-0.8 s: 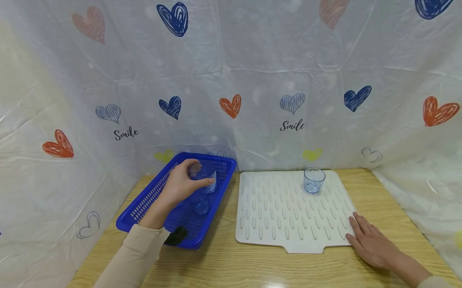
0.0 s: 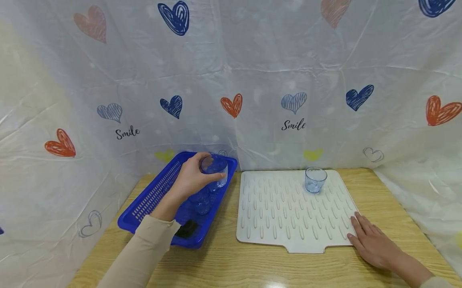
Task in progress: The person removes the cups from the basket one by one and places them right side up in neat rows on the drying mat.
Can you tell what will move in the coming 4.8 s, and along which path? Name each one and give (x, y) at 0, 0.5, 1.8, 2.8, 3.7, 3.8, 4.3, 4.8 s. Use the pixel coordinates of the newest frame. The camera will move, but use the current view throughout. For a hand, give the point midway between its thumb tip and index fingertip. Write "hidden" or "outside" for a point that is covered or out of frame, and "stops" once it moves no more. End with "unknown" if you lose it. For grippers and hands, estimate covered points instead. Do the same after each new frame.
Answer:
clear blue-tinted cup: (215, 171) (222, 169) (239, 167) (257, 169) (271, 171) (273, 171) (281, 173) (284, 176)
left hand: (204, 163) (211, 161) (228, 160) (246, 163) (258, 165) (260, 165) (268, 166) (271, 169)

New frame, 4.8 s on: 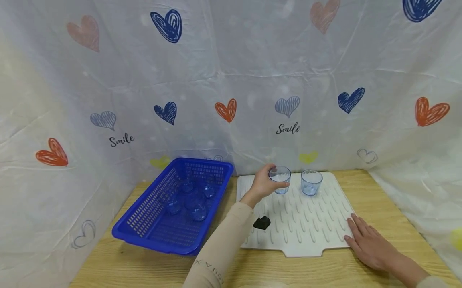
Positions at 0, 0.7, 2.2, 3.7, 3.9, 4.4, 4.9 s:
left hand: (267, 172) (270, 176) (272, 177) (258, 175) (255, 173) (239, 172) (223, 174)

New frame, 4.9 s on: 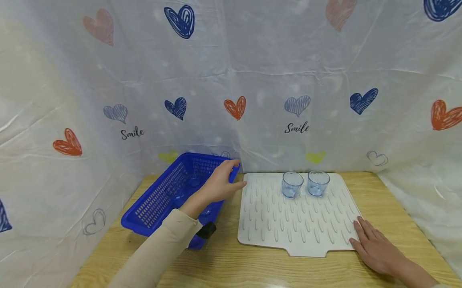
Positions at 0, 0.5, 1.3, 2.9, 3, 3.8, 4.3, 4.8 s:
left hand: (230, 170) (207, 170) (178, 167) (164, 183) stops

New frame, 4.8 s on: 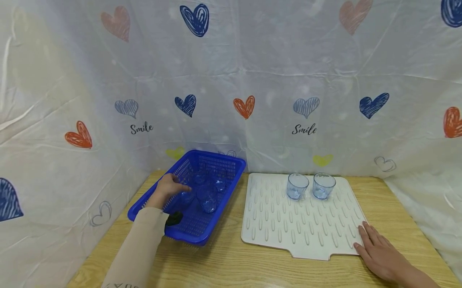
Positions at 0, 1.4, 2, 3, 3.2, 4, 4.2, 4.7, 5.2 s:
clear blue-tinted cup: (184, 190) (183, 182) (183, 179) (190, 175) (191, 174) (202, 172) (206, 171) (211, 170) (220, 168)
left hand: (171, 182) (171, 173) (173, 170) (179, 168) (180, 167) (193, 163) (195, 163) (201, 162) (209, 160)

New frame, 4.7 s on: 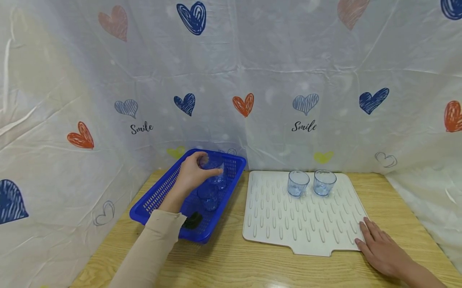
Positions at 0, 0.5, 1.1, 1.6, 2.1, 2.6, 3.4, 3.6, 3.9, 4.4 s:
clear blue-tinted cup: (212, 169) (220, 167) (228, 166) (236, 165) (241, 165) (248, 166) (259, 171) (263, 172) (265, 176) (269, 179)
left hand: (201, 161) (209, 159) (217, 158) (224, 157) (229, 158) (235, 159) (247, 164) (250, 166) (252, 169) (256, 172)

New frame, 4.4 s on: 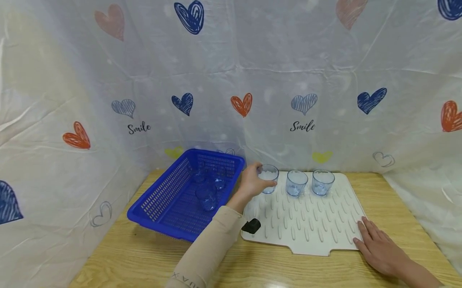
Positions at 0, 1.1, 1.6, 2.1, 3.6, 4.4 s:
left hand: (255, 172) (253, 173) (254, 174) (252, 174) (249, 166) (227, 171)

